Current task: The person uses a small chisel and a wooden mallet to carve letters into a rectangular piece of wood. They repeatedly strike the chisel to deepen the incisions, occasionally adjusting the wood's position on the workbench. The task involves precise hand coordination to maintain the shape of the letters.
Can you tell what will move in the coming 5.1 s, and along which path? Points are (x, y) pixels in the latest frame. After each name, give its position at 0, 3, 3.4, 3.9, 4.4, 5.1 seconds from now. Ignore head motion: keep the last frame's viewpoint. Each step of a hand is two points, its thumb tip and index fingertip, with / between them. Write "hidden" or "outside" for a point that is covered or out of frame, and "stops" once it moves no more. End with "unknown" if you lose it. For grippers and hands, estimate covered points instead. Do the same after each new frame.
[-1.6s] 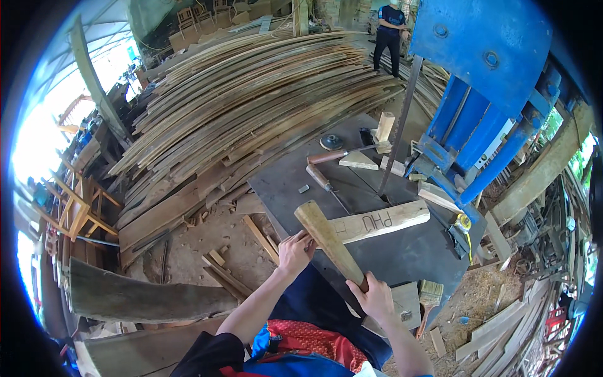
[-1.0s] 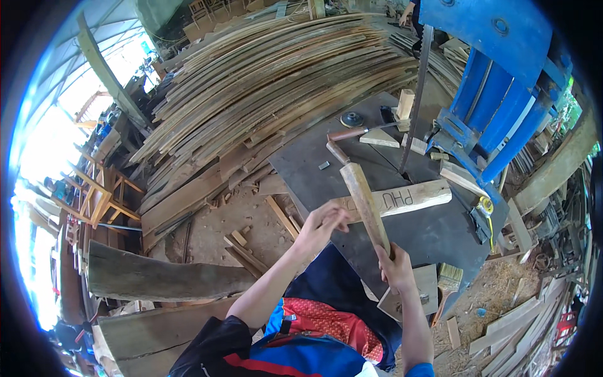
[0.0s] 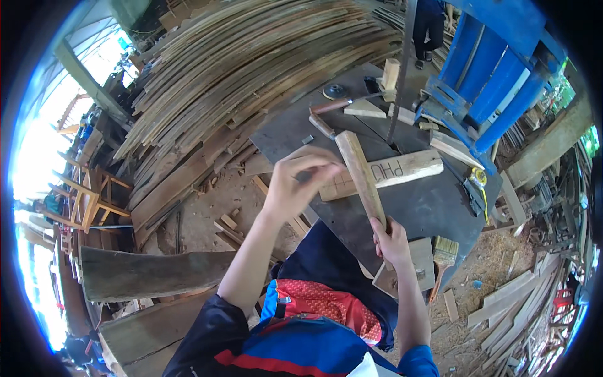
wooden mallet: (364, 181) (344, 174) (342, 182) (341, 187) (351, 188) (350, 185)
right hand: (373, 219)/(374, 227) (338, 211)/(351, 209) (343, 218)/(357, 214) (348, 225)/(358, 222) (356, 226)/(369, 228) (361, 232)/(371, 221)

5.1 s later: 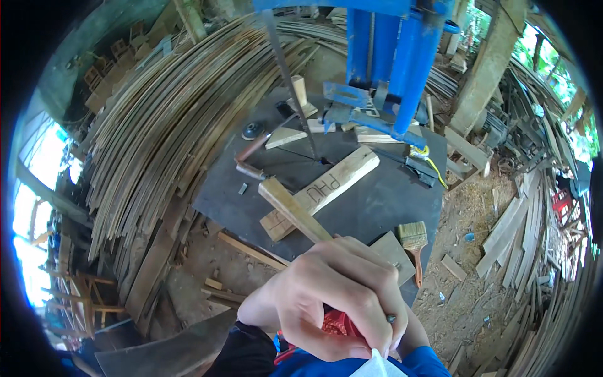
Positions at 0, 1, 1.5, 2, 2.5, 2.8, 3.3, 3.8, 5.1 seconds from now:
wooden mallet: (298, 215) (300, 217) (300, 216) (298, 216) (295, 219) (294, 217) (282, 240) (287, 243) (301, 233)
small thin metal chisel: (390, 319) (261, 225) (263, 227) (262, 228) hidden hidden hidden hidden (264, 227)
left hand: (357, 356)/(383, 349) (262, 224)/(259, 220) (265, 228)/(263, 225) (263, 228)/(261, 226) (258, 230)/(256, 226) (257, 229)/(257, 226) (264, 238)/(265, 229) (267, 236)/(266, 232) (266, 228)/(263, 225)
right hand: (325, 253)/(331, 238) (321, 249)/(334, 247) (321, 249)/(333, 245) (320, 250)/(332, 247) (312, 251)/(326, 246) (312, 251)/(328, 247) (313, 276)/(330, 267) (317, 276)/(336, 271) (323, 270)/(337, 266)

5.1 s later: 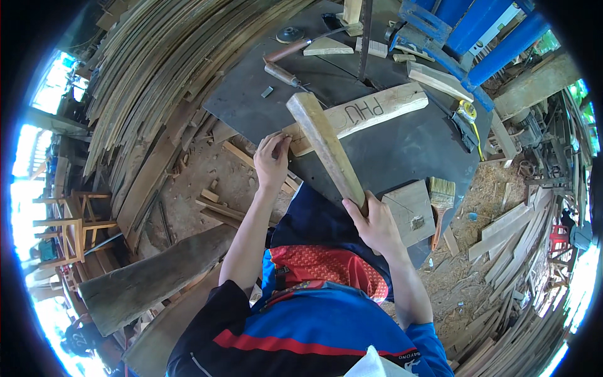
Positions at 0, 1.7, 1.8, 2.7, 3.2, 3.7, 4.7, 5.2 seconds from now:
wooden mallet: (330, 153) (327, 149) (327, 148) (304, 152) (334, 140) (343, 137) (334, 138) (335, 138)
left hand: (288, 138)/(285, 135) (288, 137)/(286, 134) (287, 137)/(286, 134) (285, 148)/(285, 142) (297, 143)/(290, 136) (300, 141)/(303, 131) (280, 139)/(272, 135) (286, 137)/(279, 127)
right hand: (346, 202)/(359, 201) (344, 209)/(356, 207) (345, 208)/(356, 207) (333, 211)/(355, 208) (350, 196)/(364, 198) (356, 179)/(359, 185) (351, 185)/(358, 188) (347, 182)/(354, 191)

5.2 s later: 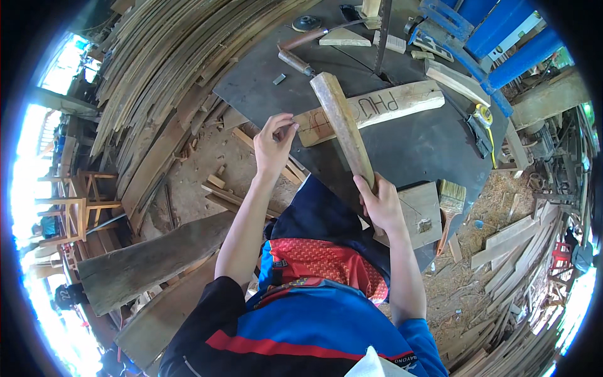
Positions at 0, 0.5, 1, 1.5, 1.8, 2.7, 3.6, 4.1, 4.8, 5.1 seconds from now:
wooden mallet: (347, 130) (346, 130) (327, 150) (346, 144) (359, 138) (345, 146) (344, 146) (327, 150) (335, 147) (354, 148)
left hand: (295, 126)/(289, 115) (296, 127)/(292, 117) (296, 130)/(270, 101) (301, 126)/(294, 112) (285, 120)/(287, 118) (297, 124)/(298, 119) (295, 125)/(296, 119) (295, 128)/(295, 123) (296, 128)/(297, 122) (289, 119)/(293, 118)
right hand: (356, 177)/(362, 186) (356, 176)/(363, 185) (349, 198)/(368, 198) (360, 196)/(375, 197) (364, 186)/(368, 197) (357, 192)/(370, 192) (356, 192)/(369, 192) (350, 206)/(367, 200) (353, 206)/(367, 205) (358, 198)/(363, 206)

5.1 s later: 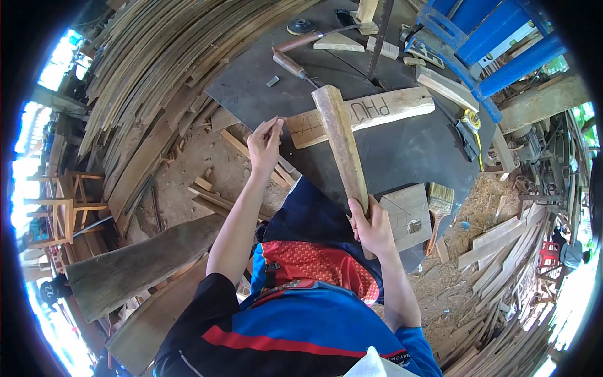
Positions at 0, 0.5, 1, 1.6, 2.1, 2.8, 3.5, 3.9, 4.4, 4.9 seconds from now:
wooden mallet: (345, 151) (337, 156) (333, 138) (342, 142) (338, 150) (314, 155) (347, 146) (339, 150) (333, 151) (330, 153)
left hand: (281, 121)/(284, 120) (285, 125)/(284, 120) (287, 127)/(287, 123) (286, 127)/(287, 123) (287, 127)/(288, 124) (285, 135)/(289, 129) (283, 124)/(285, 120) stops
right hand: (349, 201)/(353, 208) (348, 209)/(357, 209) (346, 209)/(359, 208) (349, 206)/(360, 213) (343, 214)/(355, 220) (335, 208)/(354, 206) (351, 195)/(355, 205) (347, 200)/(356, 203) (344, 200)/(352, 201) (342, 205)/(355, 203)

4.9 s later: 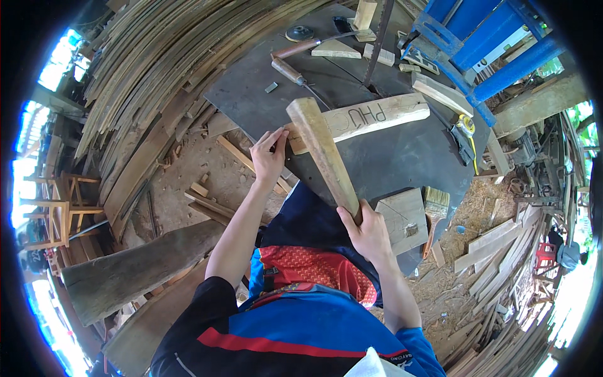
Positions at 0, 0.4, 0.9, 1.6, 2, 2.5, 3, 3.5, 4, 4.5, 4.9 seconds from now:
wooden mallet: (327, 158) (314, 161) (345, 146) (336, 156) (333, 156) (320, 157) (310, 156) (349, 150) (326, 158) stops
right hand: (340, 209)/(352, 208) (335, 211)/(354, 210) (350, 196)/(354, 202) (344, 203)/(352, 206) (342, 204)/(352, 207) (336, 210)/(350, 207) (330, 216)/(349, 216) (351, 199)/(354, 209) (338, 208)/(350, 208) stops

